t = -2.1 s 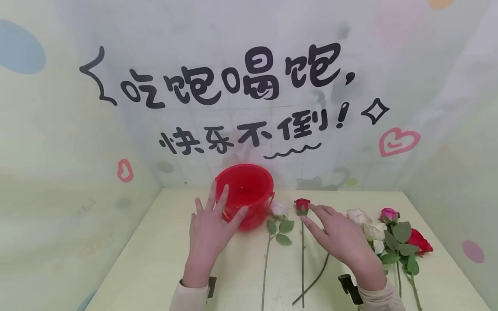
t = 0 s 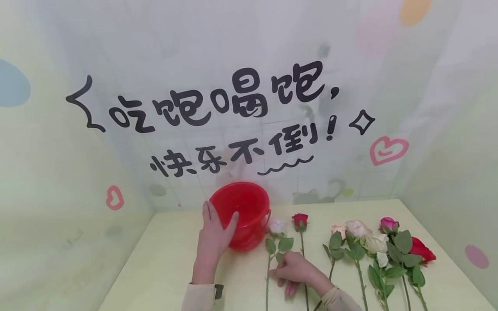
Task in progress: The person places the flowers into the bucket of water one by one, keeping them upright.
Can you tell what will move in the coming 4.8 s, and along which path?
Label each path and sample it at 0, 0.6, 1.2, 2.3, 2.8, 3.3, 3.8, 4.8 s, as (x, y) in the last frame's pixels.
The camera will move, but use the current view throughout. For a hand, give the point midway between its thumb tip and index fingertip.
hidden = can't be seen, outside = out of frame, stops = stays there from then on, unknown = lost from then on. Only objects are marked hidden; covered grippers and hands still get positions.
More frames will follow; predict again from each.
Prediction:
white rose: (270, 257) (270, 257) (271, 258) (273, 252) (274, 248) (280, 236) (284, 227) (300, 195)
right hand: (266, 277) (264, 277) (262, 282) (265, 271) (266, 265) (273, 252) (278, 240) (290, 207)

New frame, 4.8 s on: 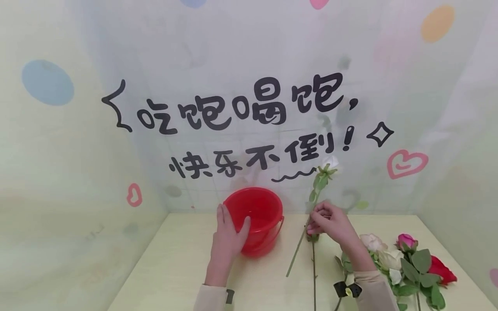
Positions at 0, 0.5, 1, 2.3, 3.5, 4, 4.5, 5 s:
white rose: (315, 202) (312, 192) (310, 180) (308, 156) (292, 156) (281, 163) (274, 171) (273, 174)
right hand: (304, 214) (299, 205) (297, 193) (295, 166) (278, 166) (267, 175) (263, 182) (261, 188)

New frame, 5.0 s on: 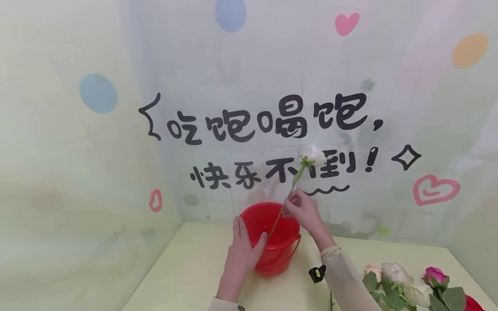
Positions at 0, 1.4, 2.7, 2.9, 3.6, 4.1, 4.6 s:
white rose: (293, 188) (282, 202) (277, 205) (278, 206) (283, 209) (297, 209) (295, 212)
right hand: (279, 201) (270, 216) (266, 224) (266, 224) (269, 226) (271, 218) (275, 215)

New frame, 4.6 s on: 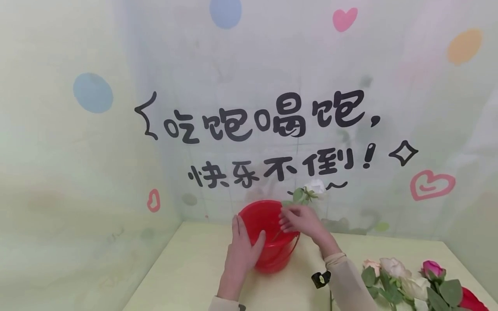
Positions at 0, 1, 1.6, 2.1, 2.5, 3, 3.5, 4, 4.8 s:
small red rose: (331, 295) (331, 295) (331, 295) (331, 295) (331, 295) (330, 284) (329, 282) (334, 261) (327, 221)
right hand: (274, 214) (310, 237) (327, 267) (322, 275) (320, 274) (319, 276) (319, 273) (323, 249) (317, 204)

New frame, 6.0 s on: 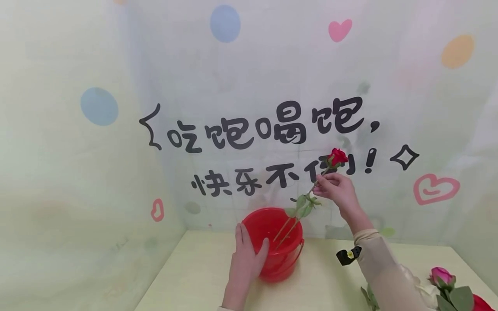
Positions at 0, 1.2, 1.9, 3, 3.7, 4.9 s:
small red rose: (310, 193) (294, 210) (290, 218) (287, 218) (288, 217) (292, 218)
right hand: (310, 178) (290, 200) (284, 210) (279, 213) (279, 216) (347, 251)

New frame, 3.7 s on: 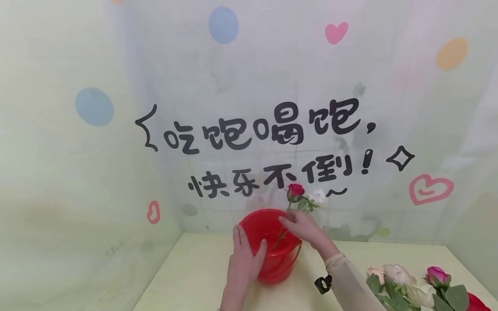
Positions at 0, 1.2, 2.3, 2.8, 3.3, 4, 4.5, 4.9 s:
peach rose: (373, 291) (373, 291) (373, 291) (370, 291) (368, 290) (350, 229) (347, 209) (338, 194)
right hand: (276, 217) (344, 251) unknown

